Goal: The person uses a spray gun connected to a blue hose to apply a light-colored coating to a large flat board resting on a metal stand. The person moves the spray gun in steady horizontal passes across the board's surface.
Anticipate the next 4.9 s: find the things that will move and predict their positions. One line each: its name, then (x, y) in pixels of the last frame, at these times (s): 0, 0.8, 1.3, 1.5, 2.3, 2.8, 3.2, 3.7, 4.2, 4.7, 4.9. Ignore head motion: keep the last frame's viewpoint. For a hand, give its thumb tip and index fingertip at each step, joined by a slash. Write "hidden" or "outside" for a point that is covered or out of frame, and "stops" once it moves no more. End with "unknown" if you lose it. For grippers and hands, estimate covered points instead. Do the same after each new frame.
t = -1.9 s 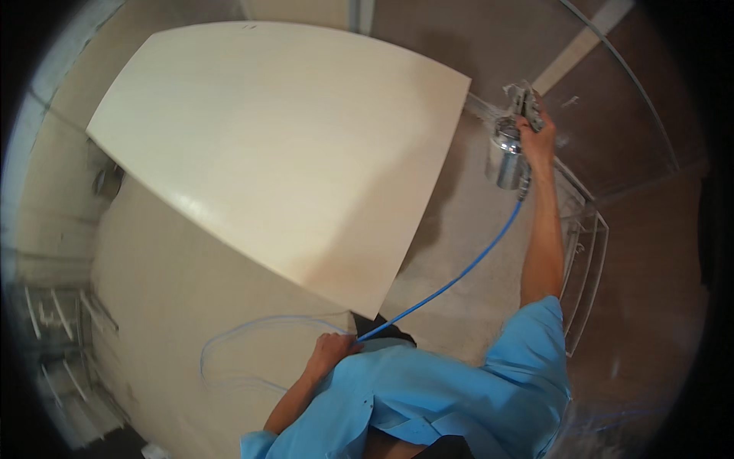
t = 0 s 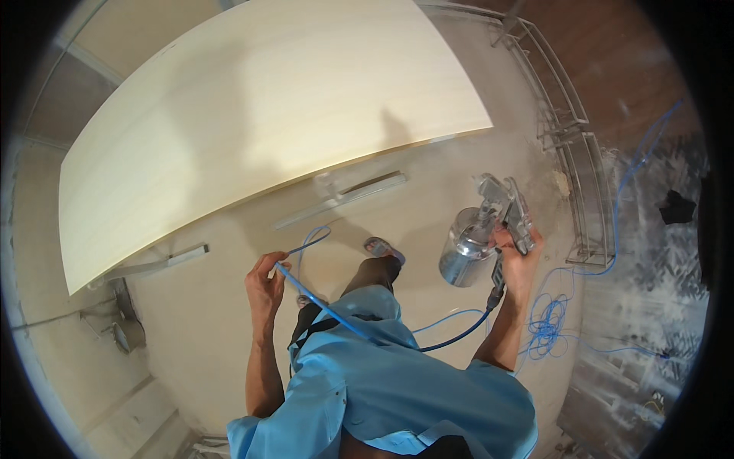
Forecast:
silver spray gun with metal cup: (484, 229) (457, 254) (387, 269) (269, 277) (157, 325) (85, 301) (63, 309) (50, 292) (43, 211) (47, 182) (56, 173)
blue air hose: (384, 342) (317, 372) (276, 370) (240, 374) (143, 366) (104, 355) (93, 358) (78, 334) (58, 273) (52, 251) (59, 243)
left hand: (287, 265)/(285, 258) (238, 308)/(236, 303) (211, 296)/(211, 291) (185, 307)/(186, 301) (128, 334)/(126, 327) (95, 331)/(96, 328) (99, 350)/(102, 348) (99, 339)/(103, 342) (87, 321)/(92, 324) (73, 308)/(79, 307) (78, 305)/(87, 302)
right hand: (499, 229)/(506, 210) (467, 245)/(491, 213) (395, 259)/(417, 224) (274, 281)/(283, 243) (159, 324)/(145, 308) (82, 298)/(79, 286) (60, 306)/(56, 295) (48, 290)/(46, 280) (37, 210)/(35, 202) (39, 176)/(40, 174) (48, 165)/(49, 164)

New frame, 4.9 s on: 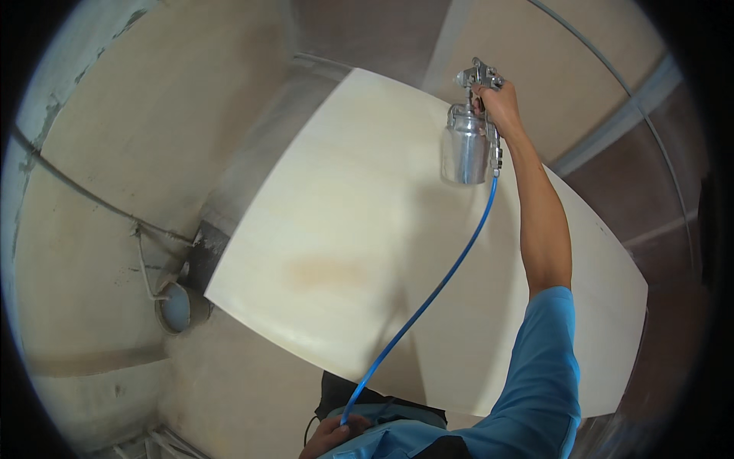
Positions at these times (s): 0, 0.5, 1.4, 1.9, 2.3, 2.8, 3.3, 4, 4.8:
silver spray gun with metal cup: (471, 123) (615, 255) (580, 232) (627, 311) (654, 322) (648, 345) (654, 389) outside hidden
blue air hose: (430, 301) (584, 365) (551, 335) (596, 377) (633, 378) (625, 398) (597, 432) outside outside
left hand: (347, 428)/(363, 421) (511, 429)/(502, 418) (472, 407)/(466, 408) (553, 416)/(546, 416) (617, 413)/(604, 416) (596, 419)/(585, 422) (561, 398)/(560, 395) (548, 442)/(543, 440) outside
right hand: (477, 85)/(477, 86) (621, 235)/(622, 225) (591, 213)/(590, 204) (636, 298)/(639, 293) (663, 312)/(666, 309) (658, 338)/(658, 335) (655, 388)/(663, 381) outside unknown

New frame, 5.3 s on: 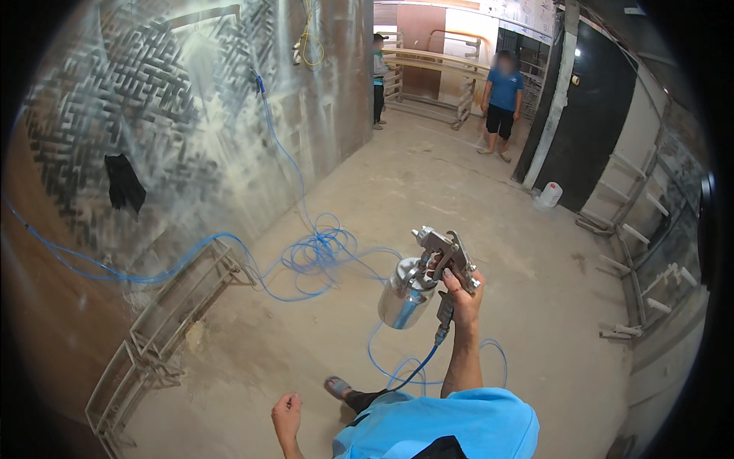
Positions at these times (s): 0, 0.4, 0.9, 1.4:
silver spray gun with metal cup: (420, 279) (302, 242) (209, 211) (159, 191)
blue air hose: (414, 373) (311, 306) (232, 238) (172, 210)
left hand: (297, 395)/(296, 395) (244, 333)/(246, 336) (198, 260)/(220, 259) (158, 229)/(182, 222)
right hand: (444, 274)/(444, 252) (311, 232)/(320, 212) (224, 205)/(223, 196) (167, 183)/(172, 179)

